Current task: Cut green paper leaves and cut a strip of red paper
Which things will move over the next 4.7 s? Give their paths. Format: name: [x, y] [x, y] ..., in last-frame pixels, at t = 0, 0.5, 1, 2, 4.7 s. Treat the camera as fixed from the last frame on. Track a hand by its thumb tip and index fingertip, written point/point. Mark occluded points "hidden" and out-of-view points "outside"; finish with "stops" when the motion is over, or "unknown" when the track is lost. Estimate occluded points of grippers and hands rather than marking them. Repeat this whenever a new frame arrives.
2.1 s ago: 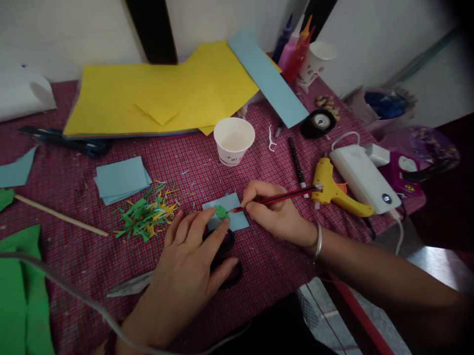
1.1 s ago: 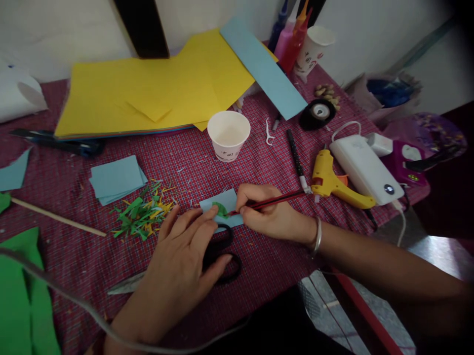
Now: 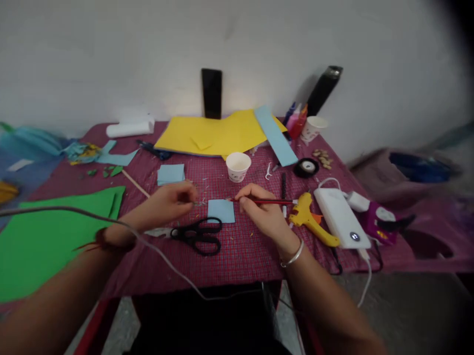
red pencil: [263, 201] [263, 214] [269, 226] [268, 198] [268, 198]
left hand: [196, 204]/[194, 205] [77, 194]/[74, 198] [34, 155]/[36, 149] [100, 230]/[103, 206] [123, 246]/[109, 229]
right hand: [242, 197]/[238, 200] [249, 212]/[245, 208] [262, 223]/[259, 211] [259, 201]/[256, 180] [211, 196]/[205, 195]

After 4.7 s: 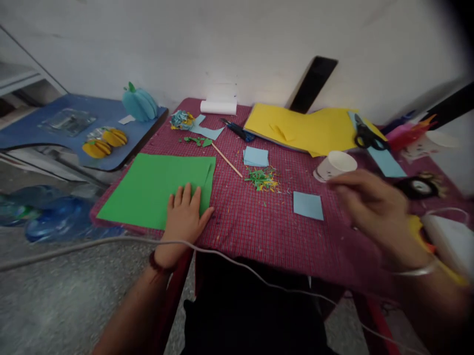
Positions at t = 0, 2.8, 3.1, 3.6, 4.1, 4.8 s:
yellow paper pumpkin: [97, 148] [88, 112] [233, 106] [363, 186] [365, 207] [365, 245]
left hand: [213, 207]/[201, 189] [92, 121]/[94, 124] [221, 121]/[222, 124] [360, 202]/[351, 205] unknown
right hand: [339, 187]/[329, 184] [197, 192]/[195, 192] [225, 180]/[215, 176] [361, 202]/[356, 195] [377, 214]/[357, 210] [379, 242]/[362, 237]

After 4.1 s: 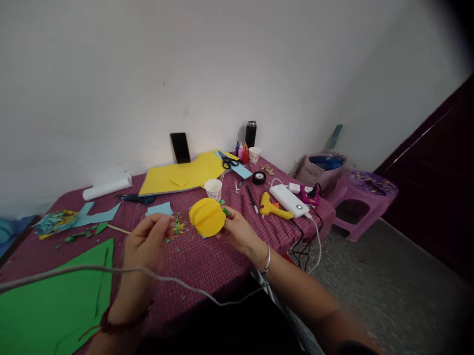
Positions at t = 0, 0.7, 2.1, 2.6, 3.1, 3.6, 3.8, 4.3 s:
yellow paper pumpkin: [207, 217] [201, 243] [177, 239] [194, 249] [193, 242] [198, 252] [195, 253] [193, 255]
right hand: [213, 217]/[213, 218] [212, 235]/[213, 235] [231, 229]/[226, 229] [199, 242]/[198, 243] [202, 235]/[208, 234] [209, 246]/[212, 241] [207, 251]/[207, 243] [203, 246]/[210, 250]

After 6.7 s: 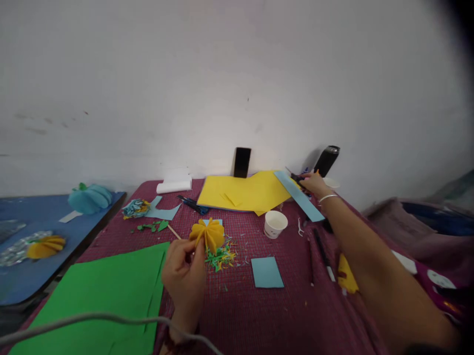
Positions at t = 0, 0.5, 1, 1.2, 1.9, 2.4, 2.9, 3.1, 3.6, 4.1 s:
black-handled scissors: [298, 177] [330, 295] [337, 340] [332, 334] [333, 277] [297, 191] [300, 199] stops
yellow paper pumpkin: [207, 236] [226, 271] [252, 288] [257, 289] [235, 259] [224, 245] [233, 255] [240, 268] [254, 281] [267, 311]
left hand: [202, 242]/[201, 248] [217, 275]/[214, 282] [245, 292]/[241, 293] [249, 292]/[247, 295] unknown
right hand: [299, 180]/[299, 179] [331, 304]/[320, 265] outside/[333, 323] outside/[329, 321] [347, 298]/[335, 266] [299, 201]/[301, 195] [275, 253]/[268, 250] [266, 280]/[259, 278] [264, 281]/[264, 273] [271, 297]/[271, 297]

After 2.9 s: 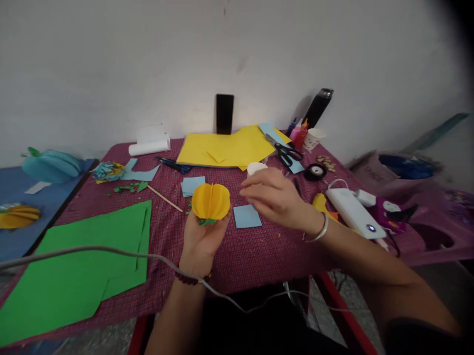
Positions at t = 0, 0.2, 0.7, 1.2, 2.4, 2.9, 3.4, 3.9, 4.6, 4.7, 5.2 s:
yellow paper pumpkin: [210, 202] [216, 213] [231, 224] [249, 249] [268, 283] [270, 285] [267, 284] [259, 248] [272, 266] [271, 266] [263, 235]
left hand: [204, 197]/[207, 193] [211, 201]/[216, 197] [191, 225]/[189, 224] [228, 242]/[223, 234] [259, 288]/[278, 263] [263, 267]/[271, 262] [266, 246]/[254, 265] [245, 225]/[247, 224] [282, 239]/[268, 240] [280, 232]/[266, 233] [245, 242]/[242, 247]
right hand: [249, 193]/[242, 191] [238, 216]/[232, 215] [237, 217]/[239, 213] [244, 229]/[244, 230] [254, 252]/[244, 241] [252, 253]/[244, 245] [250, 250]/[238, 237] [254, 234]/[248, 224] [255, 237]/[243, 228] [257, 238]/[245, 229] [249, 221]/[245, 211]

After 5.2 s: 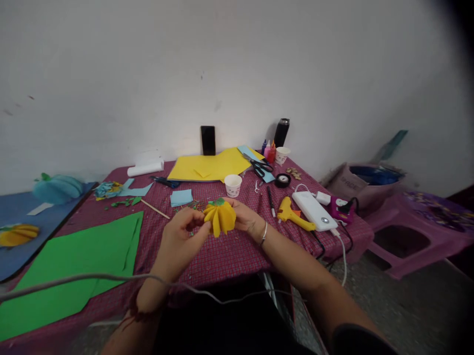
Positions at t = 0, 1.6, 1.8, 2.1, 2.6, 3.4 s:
yellow paper pumpkin: [220, 217] outside stops
left hand: [208, 223]/[206, 228] outside outside outside [126, 255]/[119, 276] [95, 285]/[83, 276]

